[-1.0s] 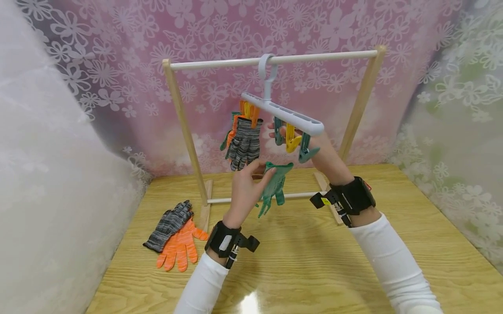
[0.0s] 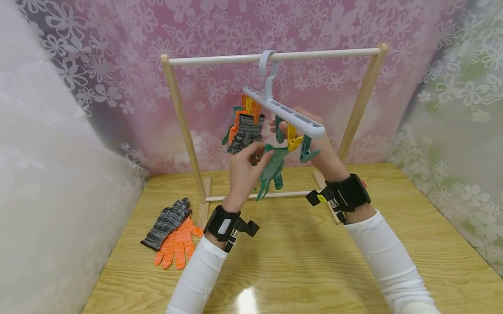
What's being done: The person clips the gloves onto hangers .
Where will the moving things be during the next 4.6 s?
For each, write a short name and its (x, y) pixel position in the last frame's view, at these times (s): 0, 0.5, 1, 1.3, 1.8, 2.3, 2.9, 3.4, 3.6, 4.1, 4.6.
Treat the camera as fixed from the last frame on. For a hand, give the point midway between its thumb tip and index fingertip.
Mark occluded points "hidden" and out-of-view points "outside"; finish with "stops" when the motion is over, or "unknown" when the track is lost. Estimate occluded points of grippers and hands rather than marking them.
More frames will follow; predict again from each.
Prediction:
green glove: (273, 168) (275, 165) (275, 164) (275, 163) (274, 160) (275, 160) (274, 160) (275, 160) stops
left hand: (275, 151) (276, 146) (276, 142) (276, 142) (276, 140) (276, 138) (276, 135) (277, 137) (277, 139) (276, 144) (273, 154)

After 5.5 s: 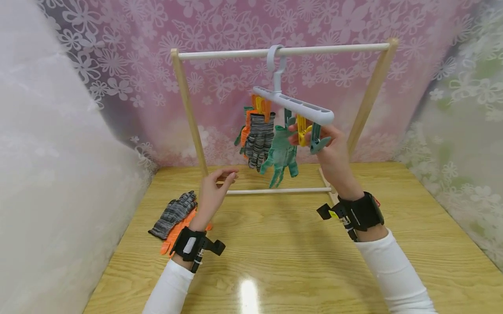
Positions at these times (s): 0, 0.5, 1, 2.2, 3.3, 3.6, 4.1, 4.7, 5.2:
orange glove: (178, 235) (178, 235) (190, 235) (195, 260) (244, 243) (254, 236) (259, 230) stops
gray striped glove: (173, 215) (173, 215) (173, 215) (177, 235) (205, 239) (206, 233) stops
left hand: (241, 172) (210, 204) (205, 227) (211, 257) (263, 256) (271, 248) (276, 237) (271, 203) (268, 212)

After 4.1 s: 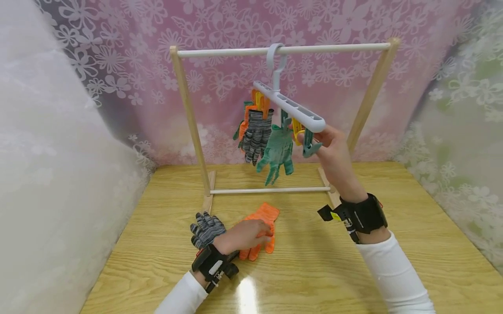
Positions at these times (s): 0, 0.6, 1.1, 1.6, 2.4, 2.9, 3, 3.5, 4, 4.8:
orange glove: (259, 229) (262, 230) (262, 229) (263, 229) (266, 225) (268, 221) (268, 221) (273, 215) (279, 199) (284, 187)
left hand: (276, 237) (270, 203) (268, 212) (269, 211) (282, 201) (284, 199) (284, 199) (285, 193) (284, 180) (285, 167)

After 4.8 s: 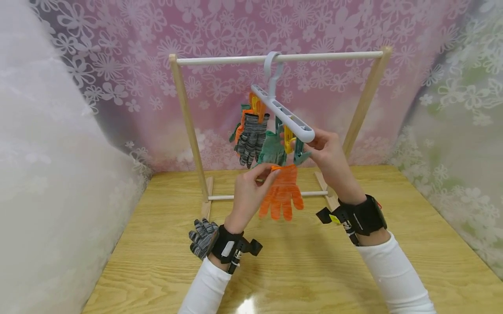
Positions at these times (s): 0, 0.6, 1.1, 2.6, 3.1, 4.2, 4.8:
orange glove: (283, 190) (286, 180) (285, 178) (287, 176) (289, 182) (296, 170) (296, 170)
left hand: (283, 170) (286, 160) (285, 155) (288, 147) (288, 153) (287, 168) (261, 180)
right hand: (299, 135) (293, 134) (291, 135) (298, 137) (298, 139) (327, 141) (324, 142)

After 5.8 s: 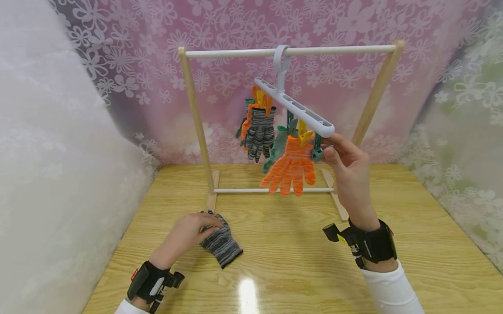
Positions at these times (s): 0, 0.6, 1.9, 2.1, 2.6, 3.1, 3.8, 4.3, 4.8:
gray striped glove: (221, 241) (225, 238) (252, 240) (255, 246) (257, 243) (261, 233) (261, 230) (266, 229) (267, 228)
left hand: (224, 229) (238, 248) (265, 237) (267, 236) (268, 233) (271, 224) (273, 203) (272, 217) (278, 212)

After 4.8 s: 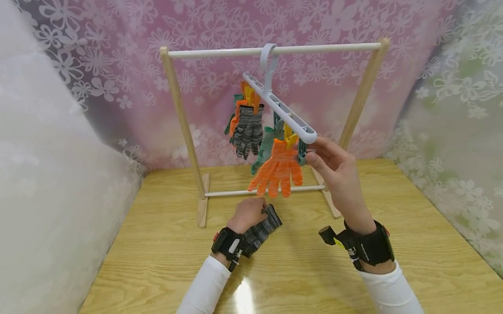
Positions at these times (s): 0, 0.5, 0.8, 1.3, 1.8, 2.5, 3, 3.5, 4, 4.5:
gray striped glove: (260, 229) (262, 232) (263, 234) (265, 236) (274, 233) (283, 208) (283, 198) (284, 196) (287, 193) (290, 190)
left hand: (270, 213) (279, 212) (282, 218) (285, 219) (292, 215) (290, 190) (287, 181) (286, 177) (286, 174) (287, 170)
right hand: (309, 146) (307, 147) (307, 147) (305, 148) (304, 148) (302, 149) stops

